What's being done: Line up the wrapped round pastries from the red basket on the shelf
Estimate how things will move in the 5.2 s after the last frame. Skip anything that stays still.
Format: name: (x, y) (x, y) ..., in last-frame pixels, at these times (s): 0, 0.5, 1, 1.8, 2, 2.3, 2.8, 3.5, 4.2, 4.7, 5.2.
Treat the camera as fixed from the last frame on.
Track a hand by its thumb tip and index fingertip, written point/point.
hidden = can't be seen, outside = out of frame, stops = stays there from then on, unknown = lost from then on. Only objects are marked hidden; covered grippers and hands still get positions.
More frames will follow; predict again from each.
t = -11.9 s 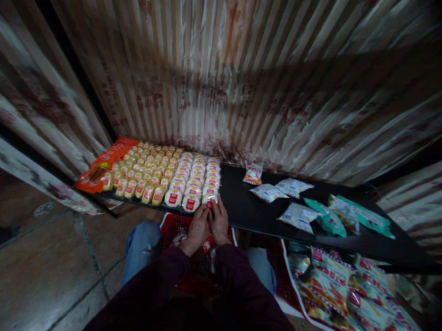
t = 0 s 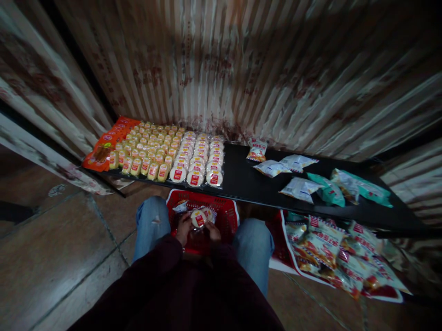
wrapped round pastry with red label: (198, 219) (198, 217) (203, 216) (209, 216) (208, 216) (206, 216) (204, 217) (204, 218) (206, 218) (209, 217) (211, 217)
left hand: (193, 218)/(191, 214) (194, 213)/(192, 210) (197, 211)/(195, 209) (204, 217)/(205, 216) (208, 218)/(207, 215) (209, 221)/(207, 214) (203, 218)/(203, 215) (199, 217)/(201, 216) (201, 216)/(203, 216) (208, 225)/(207, 218) (204, 219)/(204, 212)

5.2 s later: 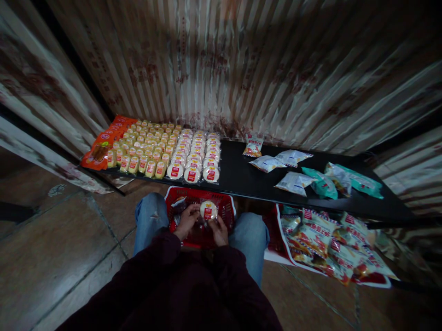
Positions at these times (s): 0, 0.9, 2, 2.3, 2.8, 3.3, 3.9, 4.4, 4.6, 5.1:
wrapped round pastry with red label: (209, 211) (209, 200) (210, 180) (211, 181) (211, 180) (213, 177) stops
left hand: (201, 214)/(201, 208) (201, 208)/(205, 200) (200, 187)/(206, 179) (202, 186)/(207, 179) (204, 187)/(209, 179) (205, 184)/(210, 177) stops
right hand: (210, 218)/(210, 212) (213, 207)/(213, 201) (215, 186)/(215, 181) (216, 185)/(217, 180) (217, 184)/(217, 181) (218, 181)/(219, 179) (219, 179)/(218, 178) (218, 180)/(218, 178) (218, 179)/(218, 178) (217, 179)/(224, 170)

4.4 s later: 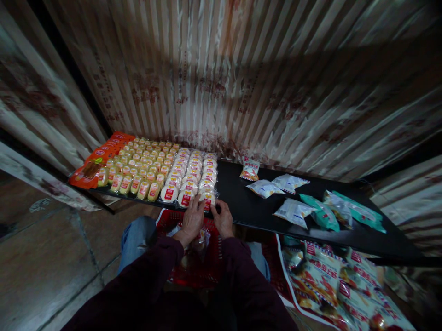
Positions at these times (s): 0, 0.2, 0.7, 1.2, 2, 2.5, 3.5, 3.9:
left hand: (200, 211)/(206, 202) (199, 212)/(206, 203) (202, 210)/(206, 202) (203, 209)/(205, 201) (202, 212)/(207, 203) (202, 213)/(207, 204) (202, 227)/(207, 215) (202, 226)/(207, 215)
right hand: (213, 205)/(213, 202) (213, 205)/(213, 202) (212, 204)/(220, 194) (212, 203)/(212, 193) (211, 206)/(212, 195) (211, 206)/(212, 195) (211, 214)/(215, 202) (211, 214)/(213, 202)

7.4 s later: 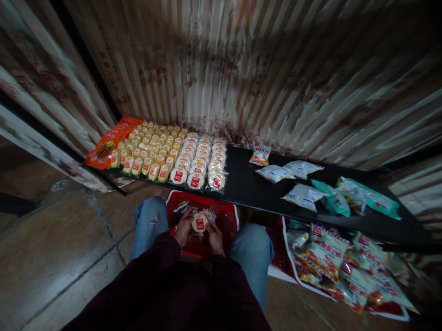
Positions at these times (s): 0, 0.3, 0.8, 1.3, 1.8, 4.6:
left hand: (195, 218)/(192, 209) (200, 212)/(197, 208) (200, 214)/(200, 209) (198, 221)/(197, 213) (207, 220)/(207, 218) (204, 230)/(201, 224)

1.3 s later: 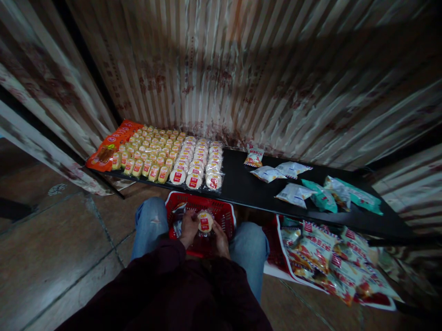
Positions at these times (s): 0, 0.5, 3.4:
left hand: (197, 220)/(196, 213) (205, 219)/(205, 217) (202, 228)/(199, 223)

